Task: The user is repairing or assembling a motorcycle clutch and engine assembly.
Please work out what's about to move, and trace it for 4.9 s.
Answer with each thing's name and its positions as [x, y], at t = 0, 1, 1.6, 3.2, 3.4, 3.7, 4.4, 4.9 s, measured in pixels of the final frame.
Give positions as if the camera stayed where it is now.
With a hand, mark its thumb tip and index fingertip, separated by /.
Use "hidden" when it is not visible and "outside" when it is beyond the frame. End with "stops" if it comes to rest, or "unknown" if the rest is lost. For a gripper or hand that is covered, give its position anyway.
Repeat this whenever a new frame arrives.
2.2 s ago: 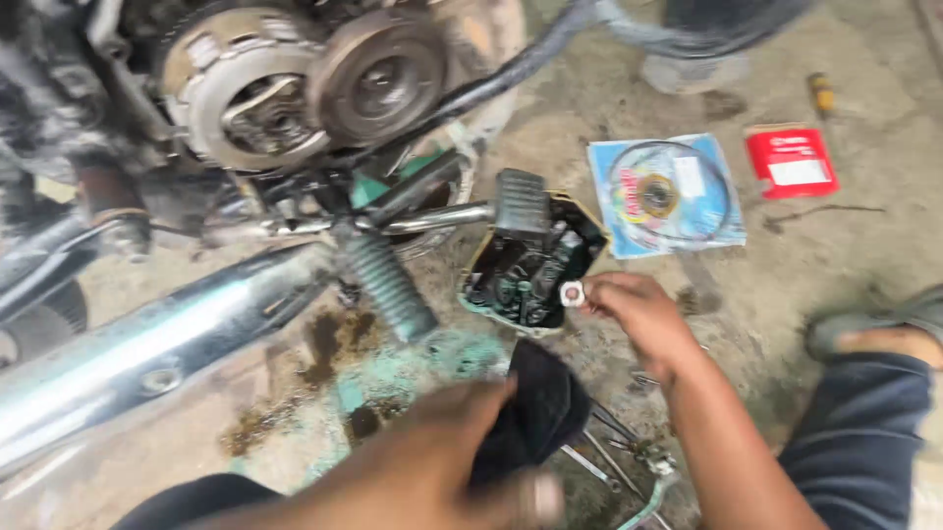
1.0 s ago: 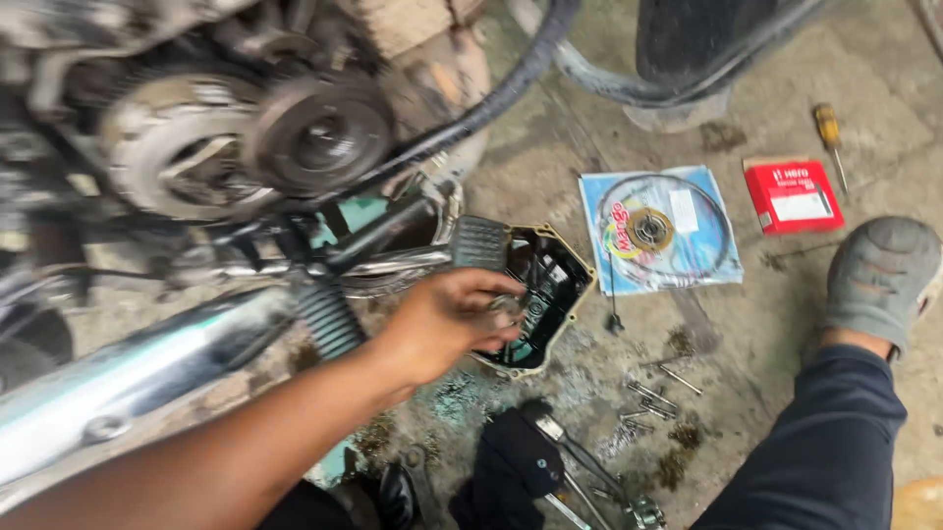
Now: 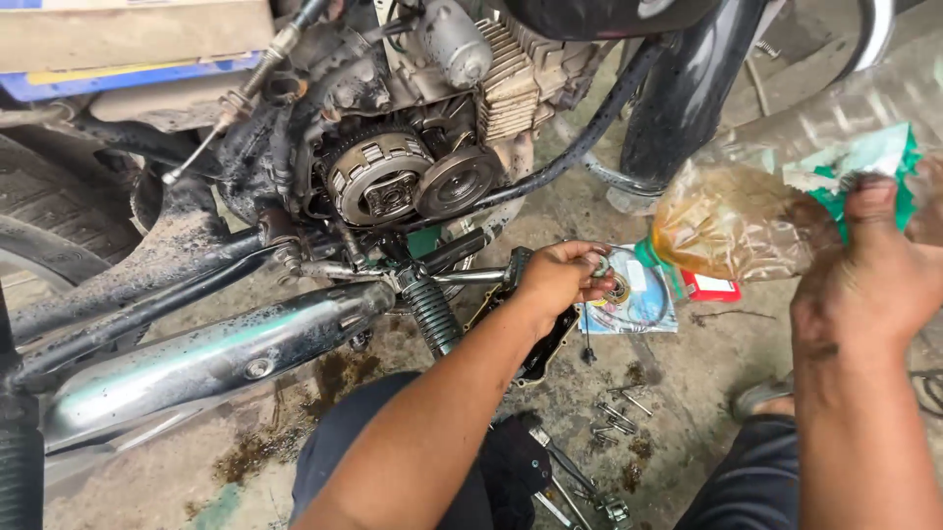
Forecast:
clear plastic bottle with green cap: [810, 191] [780, 205] [759, 216] hidden [620, 417] stops
small metal lock nut: [600, 268] hidden [572, 271] hidden hidden [543, 288] [469, 195] [469, 189]
left hand: [601, 260]/[607, 259] [578, 262]/[589, 263] [584, 290]/[599, 265] [598, 308]/[584, 301] [571, 308]/[569, 296] [541, 294]/[531, 283] [425, 211]/[448, 235] [413, 197]/[454, 224]
right hand: [844, 184]/[908, 160] [858, 223]/[872, 207] [863, 243]/[841, 217] unknown

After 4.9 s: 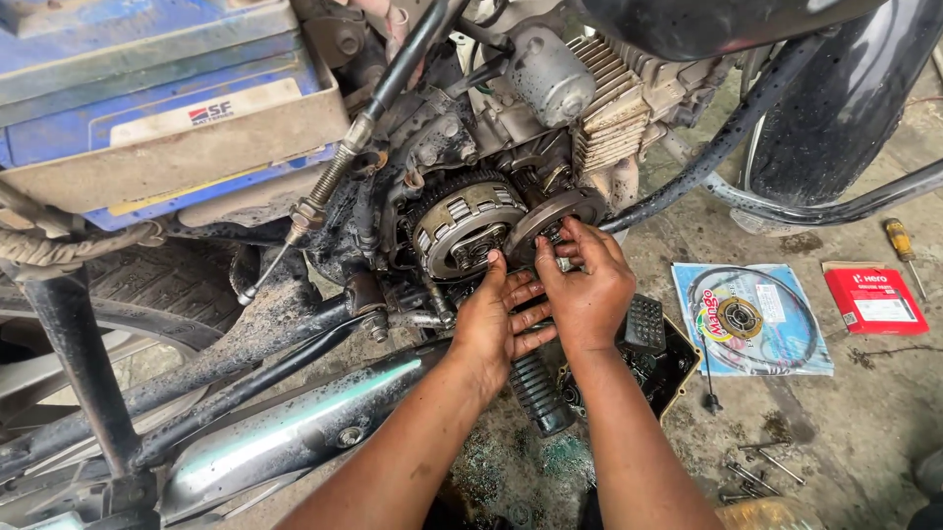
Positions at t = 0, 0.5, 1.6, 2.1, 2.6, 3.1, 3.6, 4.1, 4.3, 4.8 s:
right hand: [544, 244]/[566, 220] [550, 227]/[561, 229] [552, 235]/[566, 219] [568, 229]/[572, 232] [567, 225]/[569, 229] [557, 223]/[565, 227] [565, 220]/[563, 232] [545, 230]/[560, 221] [554, 224]/[564, 220] [534, 232]/[549, 226]

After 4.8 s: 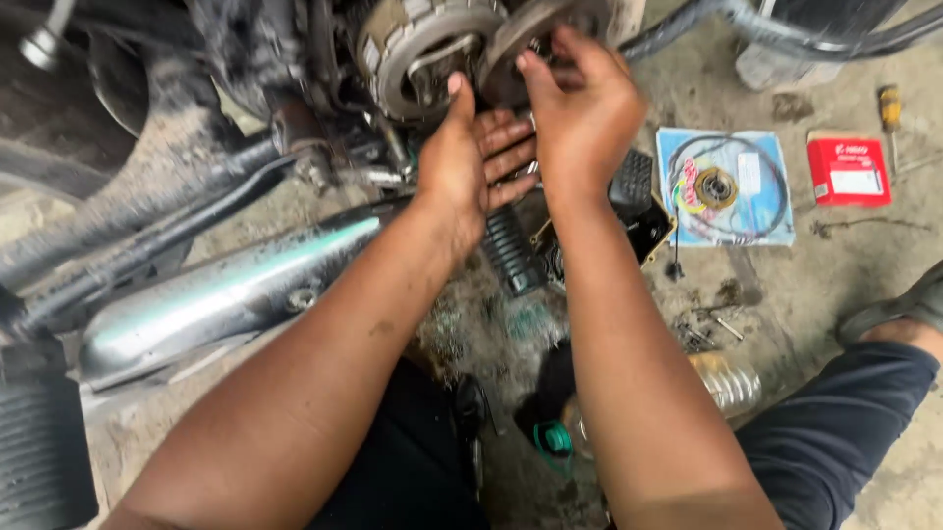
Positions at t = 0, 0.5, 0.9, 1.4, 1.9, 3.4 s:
clear plastic bottle with green cap: [685, 397] [685, 397] [685, 397] [685, 397] [685, 397] [653, 447]
steel socket wrench: [474, 449] [474, 449] [565, 468] [691, 494] [779, 433] [692, 182]
left hand: [456, 79]/[511, 113] [472, 127]/[508, 137] [542, 195]/[582, 193] [611, 508]/[590, 427] [708, 460]/[651, 424] [710, 275]/[660, 330]

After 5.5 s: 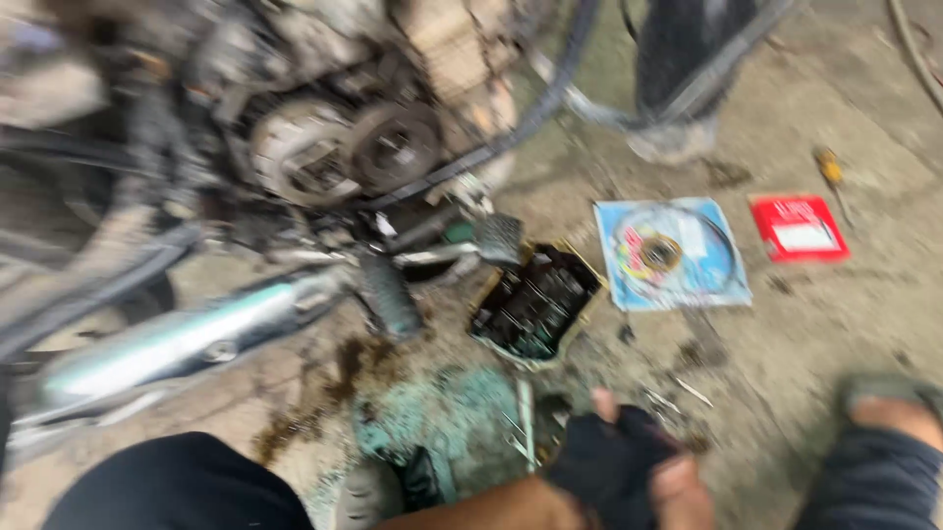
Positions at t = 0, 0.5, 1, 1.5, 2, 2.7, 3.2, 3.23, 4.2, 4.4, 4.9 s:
black cloth rag: [607, 468] [631, 371] [540, 336] [401, 123] [450, 177] [432, 181] [450, 181] [447, 181] [438, 193] [433, 249] [438, 200]
left hand: [589, 448]/[568, 461] [606, 385]/[605, 438] unknown

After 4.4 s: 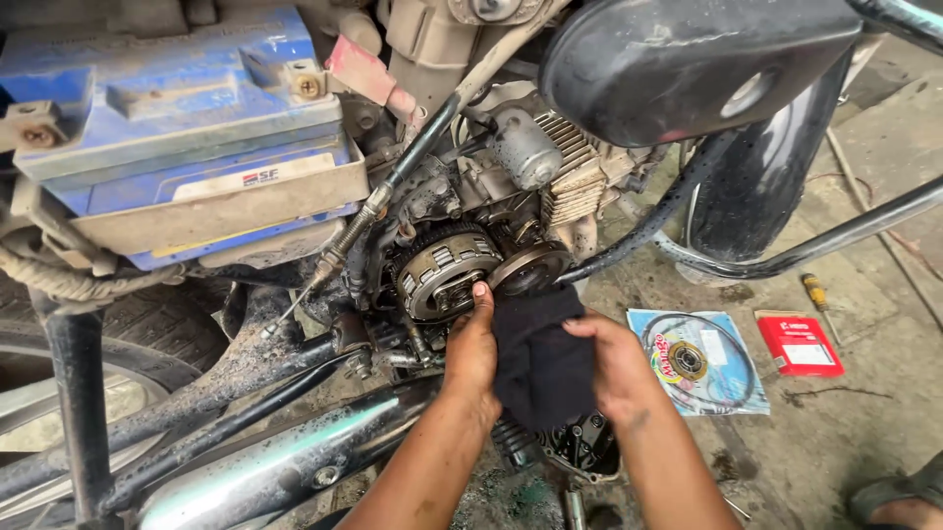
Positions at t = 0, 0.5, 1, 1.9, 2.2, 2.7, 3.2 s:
black cloth rag: [541, 353] [544, 304] [516, 297] [544, 268] [528, 226] [439, 247] [454, 255]
left hand: [478, 283]/[502, 301] [486, 284]/[499, 303] [470, 291]/[504, 294] [469, 287]/[505, 298] [460, 290]/[510, 287] [485, 293]/[511, 292] [494, 296]/[509, 300]
right hand: [563, 328]/[563, 308] [546, 281]/[560, 281] [502, 320]/[506, 309] [563, 246]/[559, 239] [499, 263]/[491, 243] [451, 308]/[426, 304] [474, 311]/[448, 304]

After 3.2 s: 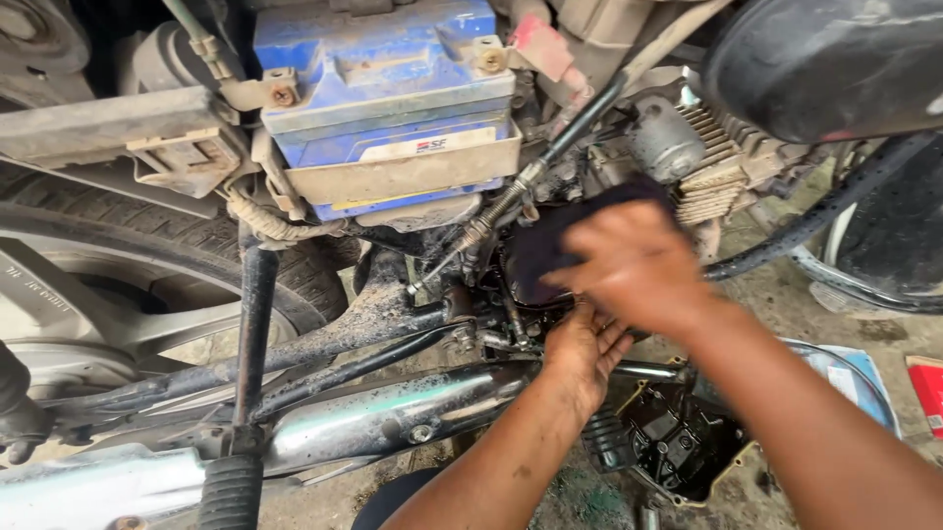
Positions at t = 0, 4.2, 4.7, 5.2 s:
black cloth rag: [567, 243] [684, 412] outside outside
left hand: [596, 291]/[610, 299] [739, 394]/[704, 381] outside outside/[826, 525]

